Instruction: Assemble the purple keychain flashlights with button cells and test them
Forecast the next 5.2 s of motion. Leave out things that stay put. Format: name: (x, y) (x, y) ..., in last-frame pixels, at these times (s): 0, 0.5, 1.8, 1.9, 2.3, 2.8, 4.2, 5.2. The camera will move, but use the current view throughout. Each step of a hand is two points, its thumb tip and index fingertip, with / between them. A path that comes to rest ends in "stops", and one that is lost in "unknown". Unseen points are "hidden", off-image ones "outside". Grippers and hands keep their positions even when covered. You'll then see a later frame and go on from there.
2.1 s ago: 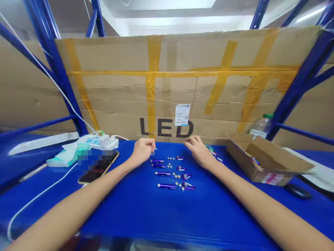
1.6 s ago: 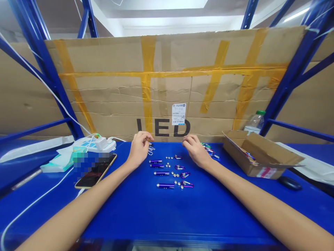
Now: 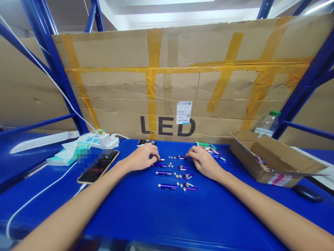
left hand: (155, 156)/(159, 162) (157, 155)/(161, 161) (161, 163)/(160, 163) (161, 163)/(160, 163) (168, 171)/(164, 169) (167, 177)/(165, 173) (171, 188)/(175, 181) (171, 190)/(174, 185)
right hand: (194, 155)/(186, 158) (190, 158)/(182, 160) (189, 159)/(184, 161) (189, 159)/(184, 162) (184, 167)/(184, 169) (186, 164)/(187, 165) (191, 191)/(189, 182) (189, 192)/(183, 186)

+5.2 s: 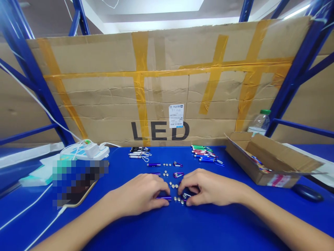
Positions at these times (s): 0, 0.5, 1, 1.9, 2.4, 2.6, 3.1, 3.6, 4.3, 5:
purple flashlight body: (163, 198) (163, 199) (165, 193) (161, 184) (161, 184) (162, 182) (164, 182) (165, 185) (166, 186) (167, 187)
silver button cell: (175, 199) (175, 199) (175, 199) (172, 192) (171, 189) (173, 189) (176, 180) (174, 182) (174, 186) (171, 192)
left hand: (166, 206)/(169, 198) (165, 208)/(164, 200) (170, 200)/(166, 196) (164, 192)/(167, 189) (164, 194)/(166, 188) (165, 192)/(169, 185) (169, 192)/(170, 185) (170, 195)/(171, 187) (172, 198)/(172, 189) (174, 199)/(171, 190)
right hand: (187, 206)/(179, 199) (189, 204)/(187, 194) (189, 205)/(185, 193) (176, 202)/(175, 198) (179, 197)/(180, 199) (180, 190)/(182, 191) (180, 181)/(181, 181) (177, 181)/(179, 182) (176, 184)/(182, 185) (175, 189)/(171, 187)

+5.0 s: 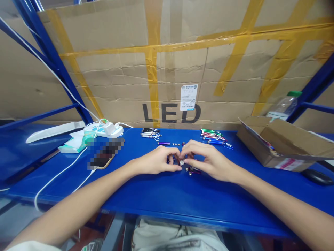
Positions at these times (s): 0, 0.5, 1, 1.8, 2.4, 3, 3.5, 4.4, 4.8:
silver button cell: (182, 162) (182, 160) (183, 158) (183, 153) stops
left hand: (183, 170)/(180, 163) (182, 169)/(180, 163) (182, 168)/(180, 160) (183, 170)/(181, 163) (182, 170)/(180, 165) (182, 164)/(179, 162) (177, 159)/(177, 159) stops
right hand: (185, 161)/(180, 160) (185, 158)/(184, 157) (187, 155)/(185, 155) (187, 154)/(184, 153) (186, 156)/(184, 155) (188, 154)/(183, 153) (188, 153)/(187, 152) (188, 154)/(187, 154) (189, 155)/(189, 154)

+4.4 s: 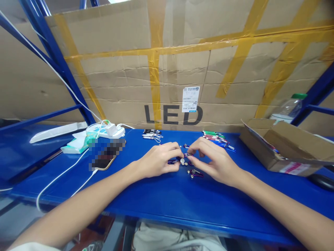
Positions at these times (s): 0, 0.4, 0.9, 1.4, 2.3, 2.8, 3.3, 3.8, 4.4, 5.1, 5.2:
right hand: (191, 156)/(189, 156) (191, 158)/(191, 157) (190, 159)/(185, 157) (189, 160)/(186, 157) stops

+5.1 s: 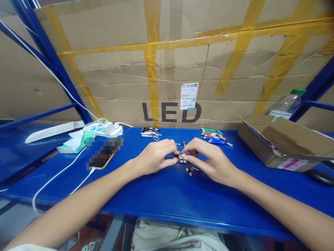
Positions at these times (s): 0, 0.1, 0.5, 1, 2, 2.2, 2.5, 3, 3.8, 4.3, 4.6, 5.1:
silver button cell: (184, 155) (184, 156) (182, 158) (180, 161) (181, 162) (180, 162) (179, 161) (179, 160) (180, 158) (180, 160) (181, 161) hidden
silver button cell: (187, 169) (187, 169) (187, 169) (187, 169) (187, 169) (187, 169) (187, 169) (188, 171) (188, 156) (185, 154) (185, 159) (181, 163)
left hand: (180, 158)/(177, 158) (182, 161)/(177, 160) (185, 169)/(177, 165) (183, 170)/(175, 167) (184, 172)/(177, 168) (182, 166)/(177, 164) (177, 162)/(175, 162) (178, 163)/(175, 161) (180, 164)/(176, 162) (180, 165)/(176, 163) (180, 166)/(178, 163) (181, 166)/(175, 164)
right hand: (186, 157)/(183, 157) (185, 158)/(183, 157) (181, 160)/(182, 160) (180, 163)/(181, 163) (183, 162)/(183, 166) (186, 161)/(186, 164) (189, 158)/(192, 162) (191, 176)/(193, 177) (189, 160)/(190, 159) (188, 156)/(188, 157) (188, 159)/(188, 161) (185, 164)/(177, 162)

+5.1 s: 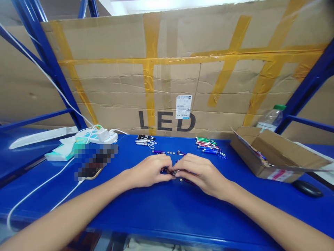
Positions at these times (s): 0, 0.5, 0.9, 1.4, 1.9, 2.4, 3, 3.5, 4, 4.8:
right hand: (179, 175)/(171, 172) (178, 173)/(172, 173) (177, 175)/(173, 173) (177, 175)/(176, 175) (175, 178)/(178, 178) (179, 172)/(175, 172) (177, 178)/(176, 177) (179, 177)/(175, 176) (179, 175)/(178, 176) (179, 175)/(179, 177)

